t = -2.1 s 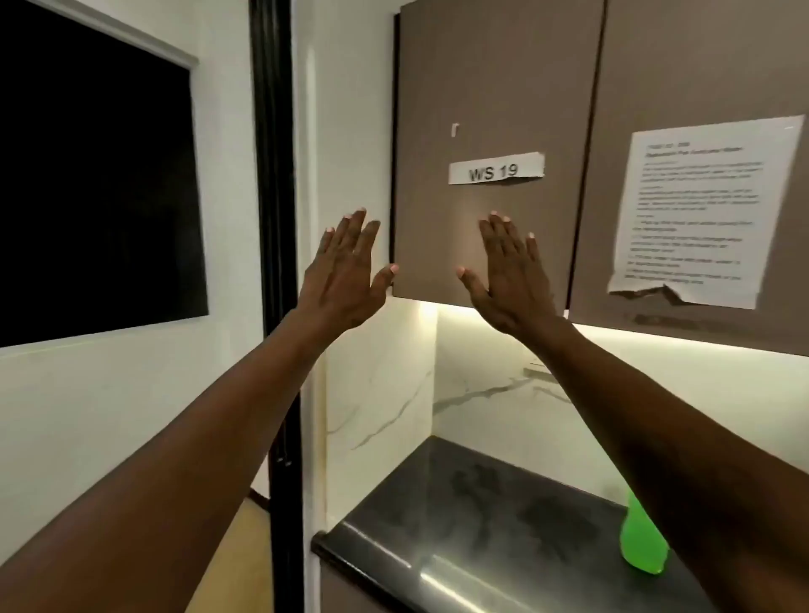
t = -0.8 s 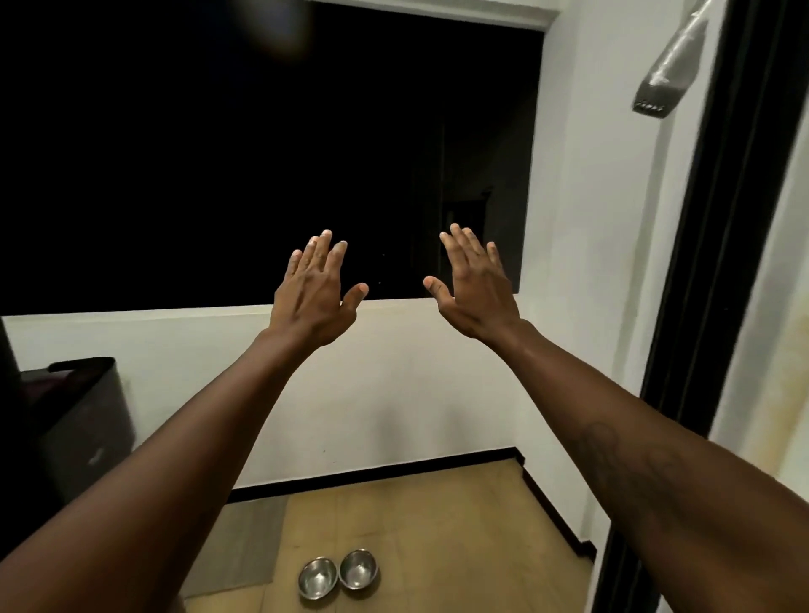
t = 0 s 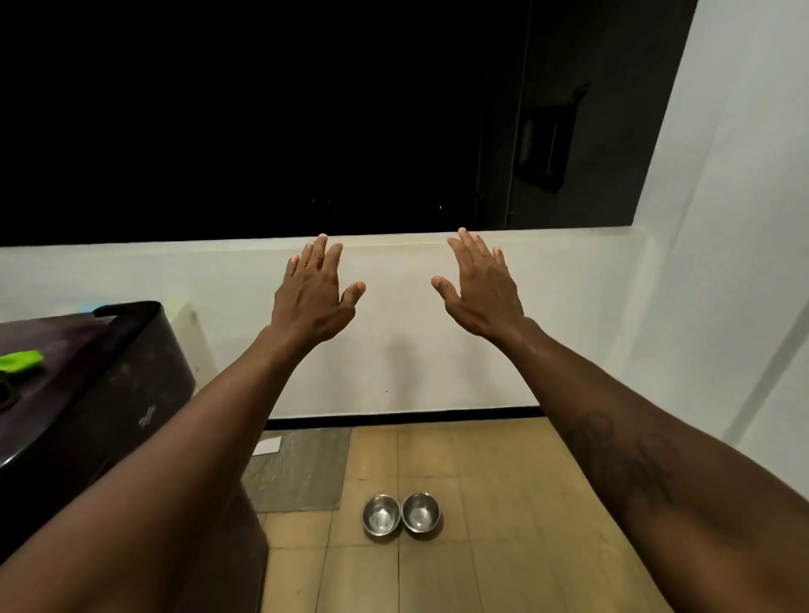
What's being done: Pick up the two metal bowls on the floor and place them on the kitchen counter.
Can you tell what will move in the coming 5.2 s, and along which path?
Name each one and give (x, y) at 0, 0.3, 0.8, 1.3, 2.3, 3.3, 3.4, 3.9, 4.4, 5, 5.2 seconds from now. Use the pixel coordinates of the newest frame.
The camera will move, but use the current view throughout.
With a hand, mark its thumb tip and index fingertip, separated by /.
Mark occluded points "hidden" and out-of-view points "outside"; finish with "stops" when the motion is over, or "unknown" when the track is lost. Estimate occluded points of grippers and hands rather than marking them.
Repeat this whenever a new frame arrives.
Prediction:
steel bowl: (380, 514) (380, 514) (380, 514) (380, 514) (382, 510) (380, 430) (380, 433) (387, 493) (395, 592) outside outside
steel bowl: (421, 512) (421, 512) (421, 512) (421, 512) (425, 511) (434, 435) (436, 439) (461, 488) (494, 603) outside outside
left hand: (357, 280)/(333, 241) (366, 314)/(345, 287) (375, 365)/(359, 349) (372, 429)/(356, 426) (381, 530)/(375, 532) (376, 453)/(369, 444) (375, 457)/(369, 448) (380, 528)/(370, 517) outside/(367, 612) outside outside
right hand: (439, 275)/(454, 239) (432, 308)/(440, 281) (425, 357)/(430, 341) (416, 423)/(421, 418) (435, 517)/(441, 518) (455, 451)/(455, 450) (458, 456)/(458, 456) (494, 512)/(491, 508) outside outside outside

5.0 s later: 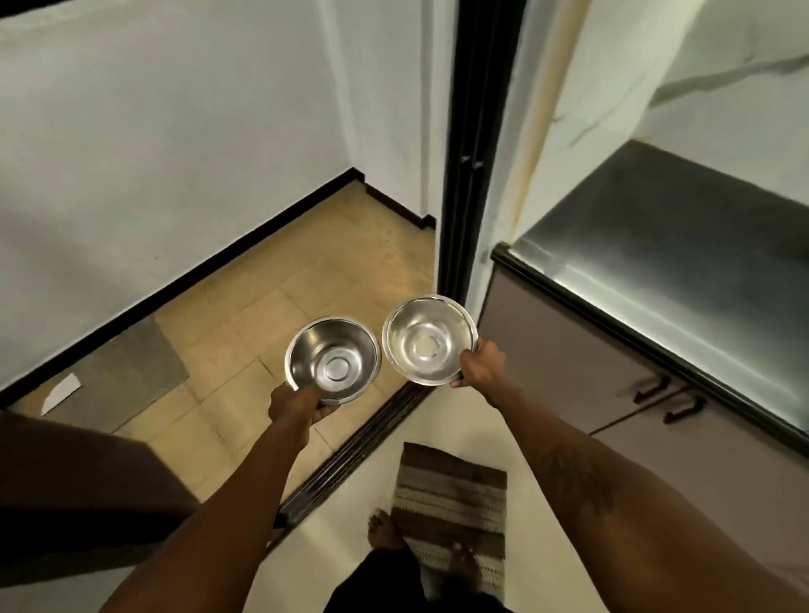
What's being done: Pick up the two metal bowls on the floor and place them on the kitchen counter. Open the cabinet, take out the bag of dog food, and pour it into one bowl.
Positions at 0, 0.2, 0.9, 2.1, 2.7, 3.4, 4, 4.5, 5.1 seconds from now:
steel bowl: (334, 360) (382, 359) (559, 336) (760, 298) (757, 291) (792, 287) stops
steel bowl: (430, 340) (487, 351) (681, 393) outside outside outside stops
left hand: (331, 392)/(313, 382) (368, 394)/(359, 380) (521, 360)/(519, 340) (721, 317)/(713, 303) (725, 311)/(710, 299) outside/(798, 239) outside outside outside
right hand: (471, 357)/(460, 352) (532, 379)/(518, 368) (733, 456)/(717, 439) outside outside outside outside outside outside

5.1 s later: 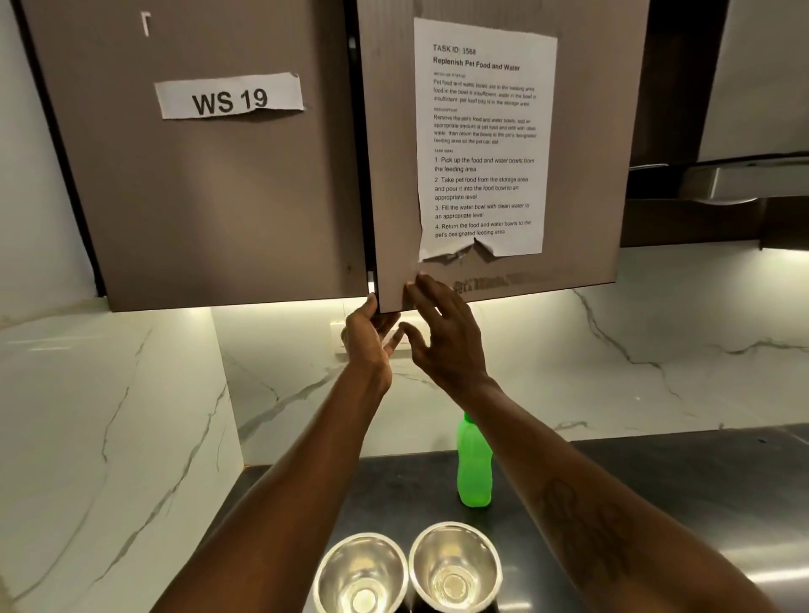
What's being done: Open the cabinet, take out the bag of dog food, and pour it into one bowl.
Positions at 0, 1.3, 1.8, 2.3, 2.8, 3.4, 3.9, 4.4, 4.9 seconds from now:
brown cabinet door with instruction sheet: (503, 139) (667, 118) (762, 84) (746, 121) stops
left hand: (376, 302)/(390, 301) (766, 394)/(773, 381) outside (800, 360)/(729, 323) (514, 303)/(467, 279) (438, 246)/(399, 230) (431, 222)/(403, 219) (443, 219)/(424, 224) (421, 212)/(416, 215)
right hand: (407, 328)/(417, 286) (760, 388)/(795, 346) outside (771, 375)/(768, 359) (534, 317)/(559, 290) (453, 256)/(479, 236) (451, 226)/(479, 214) (449, 234)/(456, 214) (451, 247)/(456, 222)

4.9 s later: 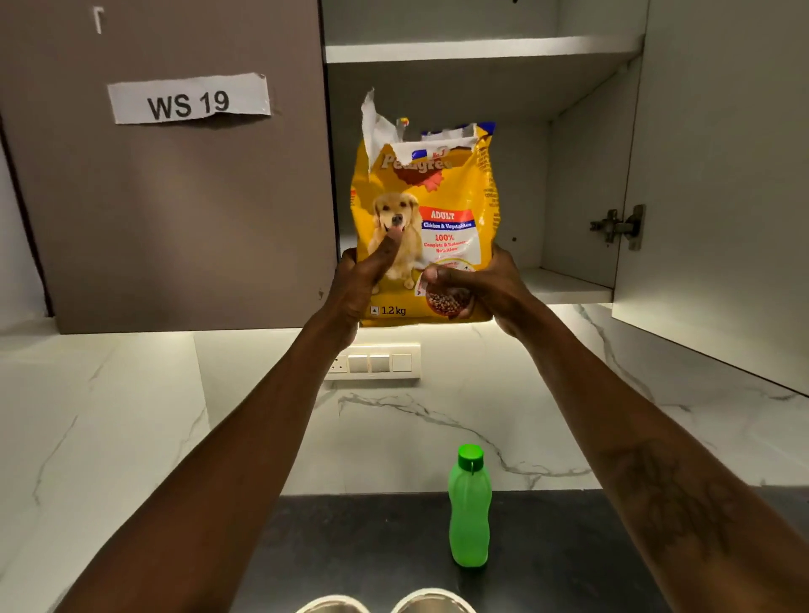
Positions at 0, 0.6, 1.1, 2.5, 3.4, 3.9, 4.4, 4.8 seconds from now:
steel bowl: (334, 607) (334, 607) (334, 607) (334, 607) (306, 609) (286, 560) (290, 557) (296, 553)
yellow dog food bag: (425, 224) (390, 417) (386, 462) (374, 472) (388, 509) (365, 504) (347, 504) (345, 500)
left hand: (396, 233)/(396, 236) (358, 408)/(356, 397) (357, 421)/(316, 372) (306, 418)/(313, 430) outside (256, 576)/(261, 557) (261, 574)/(265, 553) (271, 565)/(275, 549)
right hand: (432, 276)/(443, 246) (397, 471)/(396, 425) (400, 486)/(410, 453) (382, 528)/(391, 492) (409, 556)/(416, 518) (400, 532)/(387, 485) (375, 521)/(373, 475) (376, 514)/(373, 471)

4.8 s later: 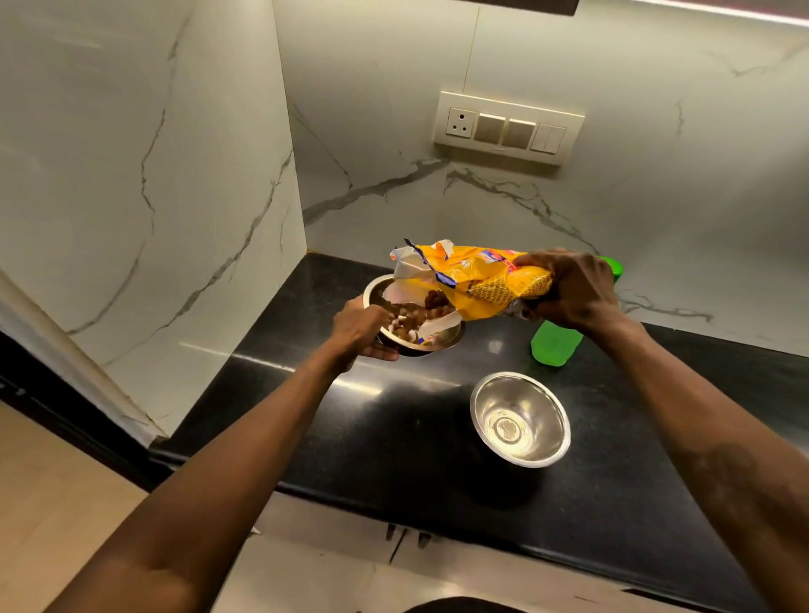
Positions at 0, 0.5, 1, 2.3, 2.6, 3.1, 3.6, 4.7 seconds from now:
steel bowl: (412, 317) (414, 318) (418, 320) (420, 324) (423, 327) (418, 329) (415, 360) (411, 397)
yellow dog food bag: (478, 281) (472, 274) (474, 276) (487, 270) (488, 274) (503, 280) (531, 283) (546, 264)
left hand: (386, 321)/(388, 309) (390, 326)/(391, 307) (391, 326)/(393, 308) (393, 337)/(396, 317) (395, 340)/(400, 319) (388, 348)/(396, 325) (384, 376)/(391, 352) (488, 252)/(465, 231)
right hand: (517, 304)/(514, 259) (520, 293)/(512, 253) (519, 298)/(513, 257) (528, 290)/(527, 251) (533, 295)/(527, 259) (539, 305)/(538, 270) (553, 322)/(560, 302) (520, 319)/(527, 287)

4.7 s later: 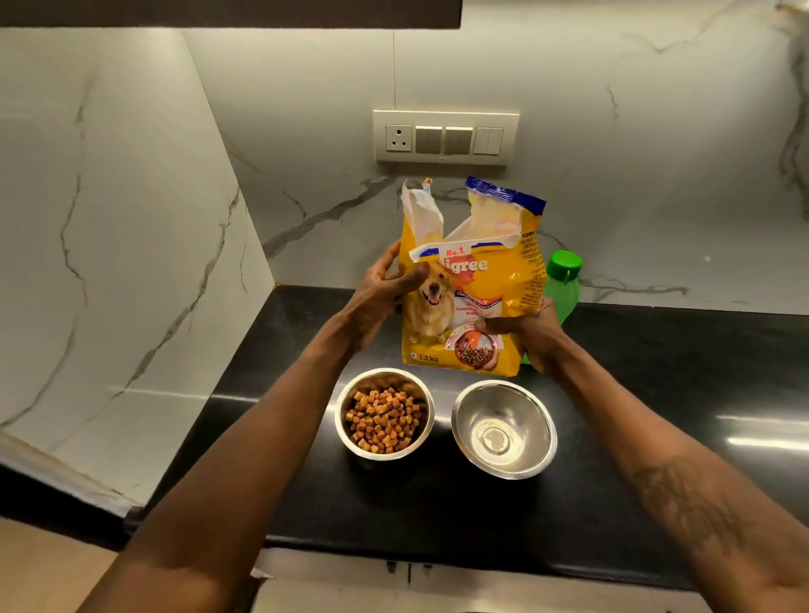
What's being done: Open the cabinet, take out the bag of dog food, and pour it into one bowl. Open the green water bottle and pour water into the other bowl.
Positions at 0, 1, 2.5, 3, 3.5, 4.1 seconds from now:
yellow dog food bag: (470, 284) (443, 309) (471, 308) stops
green water bottle: (556, 293) (556, 293) (593, 299) (615, 309) (655, 305) (680, 319)
left hand: (431, 270)/(413, 248) (409, 282)/(404, 285) (581, 284)/(592, 255) (595, 290)/(602, 268) (634, 236)/(587, 245) (597, 281)/(630, 250)
right hand: (481, 329)/(483, 296) (474, 299)/(473, 307) (536, 323)/(581, 283) (542, 311)/(581, 289) (555, 306)/(597, 262) (577, 314)/(617, 261)

